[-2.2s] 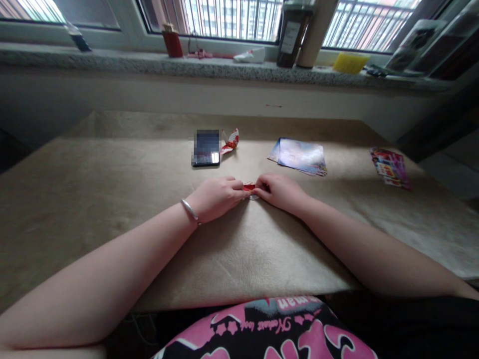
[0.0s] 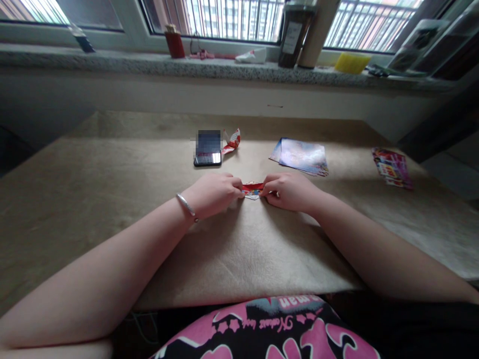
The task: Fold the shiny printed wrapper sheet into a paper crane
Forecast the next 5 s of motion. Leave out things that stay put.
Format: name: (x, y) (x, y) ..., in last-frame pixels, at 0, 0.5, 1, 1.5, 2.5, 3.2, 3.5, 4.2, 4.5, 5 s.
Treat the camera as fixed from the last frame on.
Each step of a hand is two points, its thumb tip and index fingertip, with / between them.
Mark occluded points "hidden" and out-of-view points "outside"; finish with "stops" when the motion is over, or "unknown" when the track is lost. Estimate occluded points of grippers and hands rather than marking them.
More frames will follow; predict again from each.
left hand: (236, 197)/(243, 198) (234, 196)/(238, 199) (238, 193)/(239, 195) (245, 193)/(246, 177) (244, 191)/(248, 188) (245, 193)/(248, 190) (246, 193)/(248, 194) stops
right hand: (268, 196)/(262, 199) (274, 196)/(269, 199) (260, 191)/(261, 184) (258, 194)/(258, 183) (258, 189)/(259, 189) (255, 193)/(257, 193) (253, 196)/(253, 197) (256, 199)/(254, 201) (257, 198)/(255, 198) (260, 197)/(259, 197)

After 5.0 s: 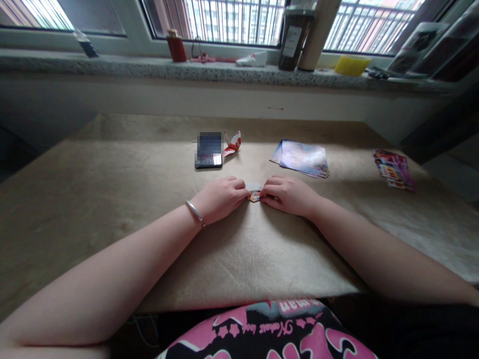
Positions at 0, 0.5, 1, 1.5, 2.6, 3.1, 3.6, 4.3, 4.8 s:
right hand: (262, 200)/(260, 199) (255, 200)/(256, 200) (253, 202)/(254, 199) (255, 197)/(255, 199) (256, 193)/(259, 194) (255, 192)/(258, 193) (260, 196)/(254, 198) (260, 196)/(255, 198) (264, 197)/(258, 199)

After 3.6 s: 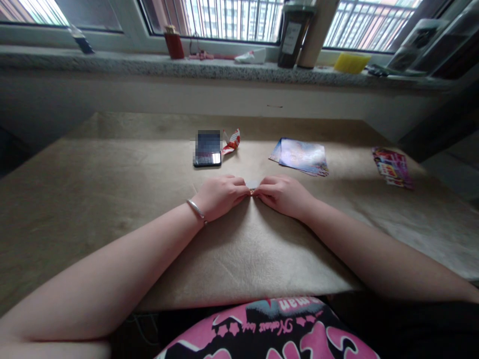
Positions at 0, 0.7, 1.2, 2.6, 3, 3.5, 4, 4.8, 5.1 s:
left hand: (247, 195)/(249, 195) (247, 197)/(246, 198) (241, 196)/(246, 199) (238, 197)/(243, 201) (243, 198)/(243, 198) (245, 195)/(249, 193) (245, 194)/(248, 189) (247, 197)/(255, 188) (251, 206)/(255, 191)
right hand: (260, 195)/(254, 197) (260, 194)/(254, 197) (264, 195)/(258, 197) (273, 196)/(269, 200) (272, 193)/(267, 196) (267, 190)/(259, 187) (267, 194)/(256, 197) (264, 194)/(258, 195) (260, 200)/(256, 200)

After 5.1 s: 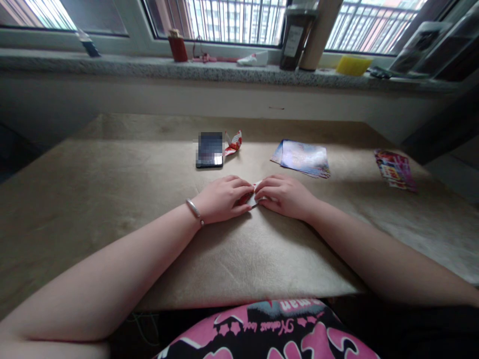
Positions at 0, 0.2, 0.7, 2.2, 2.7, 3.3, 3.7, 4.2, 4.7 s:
left hand: (251, 207)/(255, 193) (253, 214)/(252, 196) (245, 197)/(254, 192) (250, 197)/(244, 200) (250, 197)/(243, 199) (246, 198)/(254, 197) (247, 196)/(251, 196) stops
right hand: (261, 202)/(256, 201) (262, 201)/(257, 201) (263, 199)/(259, 199) (257, 199)/(258, 199) (255, 196)/(257, 198) (257, 193)/(259, 194) stops

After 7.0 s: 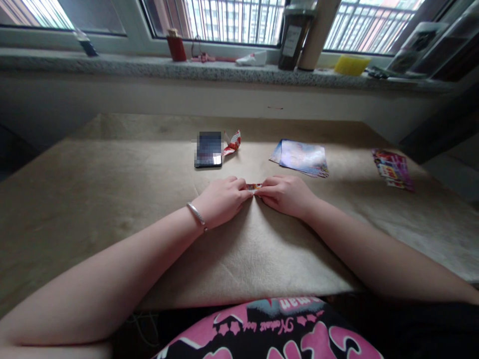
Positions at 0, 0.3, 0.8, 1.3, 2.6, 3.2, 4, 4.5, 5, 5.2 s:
left hand: (243, 200)/(252, 196) (243, 200)/(254, 196) (238, 198)/(245, 199) (236, 198)/(243, 200) (240, 197)/(244, 198) (248, 195)/(251, 192) (244, 187)/(245, 183) (245, 189)/(245, 188) stops
right hand: (263, 196)/(257, 197) (263, 197)/(256, 197) (264, 198)/(261, 200) (267, 197)/(265, 199) (260, 196)/(260, 194) (257, 194)/(259, 194) (254, 185)/(253, 187) (255, 185)/(252, 186) (255, 190)/(253, 188) (255, 189)/(254, 189)

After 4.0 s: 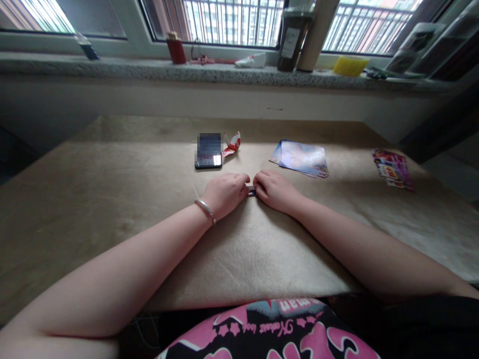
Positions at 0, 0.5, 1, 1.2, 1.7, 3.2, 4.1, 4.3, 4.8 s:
left hand: (245, 188)/(246, 184) (246, 189)/(246, 188) (246, 189)/(246, 189) (249, 190)/(246, 190) (248, 190)/(246, 188) (243, 193)/(240, 196) stops
right hand: (256, 185)/(254, 188) (256, 185)/(253, 186) (256, 190)/(254, 188) (256, 189)/(255, 190) (253, 188)/(258, 188) (255, 192)/(255, 193) (261, 192)/(261, 194) (265, 192)/(265, 193) (272, 192)/(271, 193)

